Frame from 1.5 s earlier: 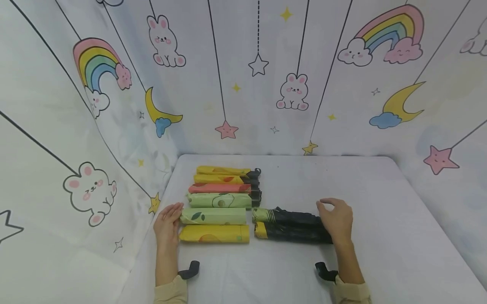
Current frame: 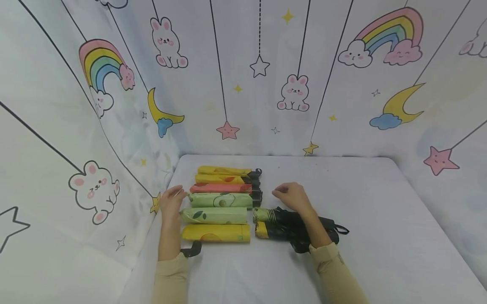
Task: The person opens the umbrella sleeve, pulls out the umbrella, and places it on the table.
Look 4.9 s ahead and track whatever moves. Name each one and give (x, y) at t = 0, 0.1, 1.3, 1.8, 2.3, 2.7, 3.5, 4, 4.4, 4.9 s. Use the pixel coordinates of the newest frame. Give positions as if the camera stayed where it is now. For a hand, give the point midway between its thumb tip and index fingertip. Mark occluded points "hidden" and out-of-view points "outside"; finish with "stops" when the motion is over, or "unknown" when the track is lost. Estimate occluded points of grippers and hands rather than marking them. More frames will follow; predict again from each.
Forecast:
green and navy folded umbrella: (256, 202) (256, 202) (255, 200) (254, 200) (252, 197) (252, 194) (254, 191) (256, 191) stops
right hand: (276, 193) (274, 193) (260, 198) (259, 199) (252, 196) (251, 194) (260, 188) (266, 187) (271, 186) (276, 184)

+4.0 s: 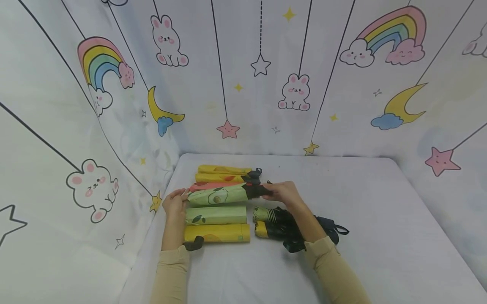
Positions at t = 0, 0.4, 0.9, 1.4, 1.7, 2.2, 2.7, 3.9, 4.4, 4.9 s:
green and navy folded umbrella: (256, 191) (257, 190) (259, 189) (260, 189) (260, 189) (261, 189) (263, 190) (267, 190) (270, 190) (273, 191)
right hand: (266, 187) (270, 186) (276, 184) (278, 185) (279, 185) (281, 185) (283, 186) (295, 187) (300, 188) (305, 188)

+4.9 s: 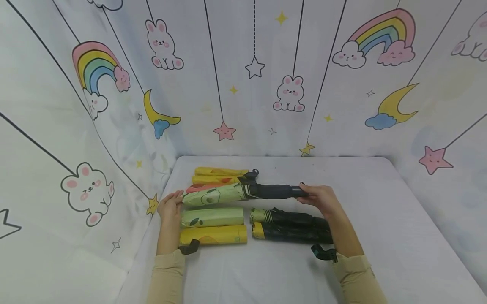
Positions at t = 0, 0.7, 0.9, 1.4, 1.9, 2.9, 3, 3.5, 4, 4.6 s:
green and navy folded umbrella: (269, 192) (272, 193) (274, 193) (277, 195) (277, 198) (287, 203) (287, 202) (289, 204) stops
right hand: (300, 188) (305, 189) (307, 189) (310, 190) (312, 194) (320, 201) (321, 201) (321, 203) stops

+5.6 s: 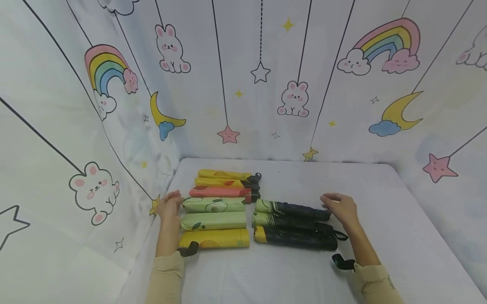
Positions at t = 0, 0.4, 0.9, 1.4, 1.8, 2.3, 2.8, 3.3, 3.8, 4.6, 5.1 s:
left hand: (179, 194) (179, 190) (184, 184) (188, 182) (189, 183) (192, 186) (192, 188) stops
right hand: (325, 196) (320, 193) (305, 189) (291, 188) (278, 188) (270, 190) (264, 194) (261, 195) (261, 191) (258, 192) (256, 190)

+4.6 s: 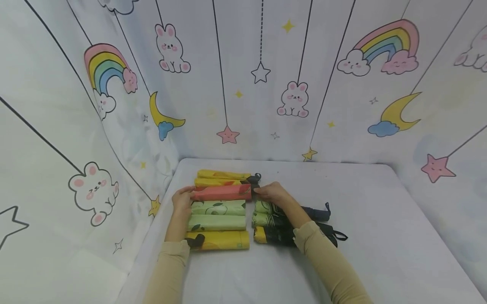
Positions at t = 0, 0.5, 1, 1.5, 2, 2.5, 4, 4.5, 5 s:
right hand: (258, 192) (256, 190) (255, 190) (256, 189) (258, 188) (260, 188) (268, 186) (271, 186) (274, 186)

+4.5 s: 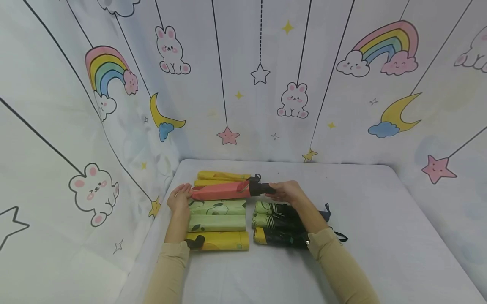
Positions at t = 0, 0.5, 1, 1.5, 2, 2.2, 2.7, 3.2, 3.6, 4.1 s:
red and black folded umbrella: (259, 188) (260, 189) (262, 190) (264, 190) (264, 190) (265, 189) (267, 190) (268, 191) stops
right hand: (271, 186) (274, 187) (277, 186) (282, 186) (284, 187) (284, 187) (287, 187) (291, 188) (294, 188) (298, 188)

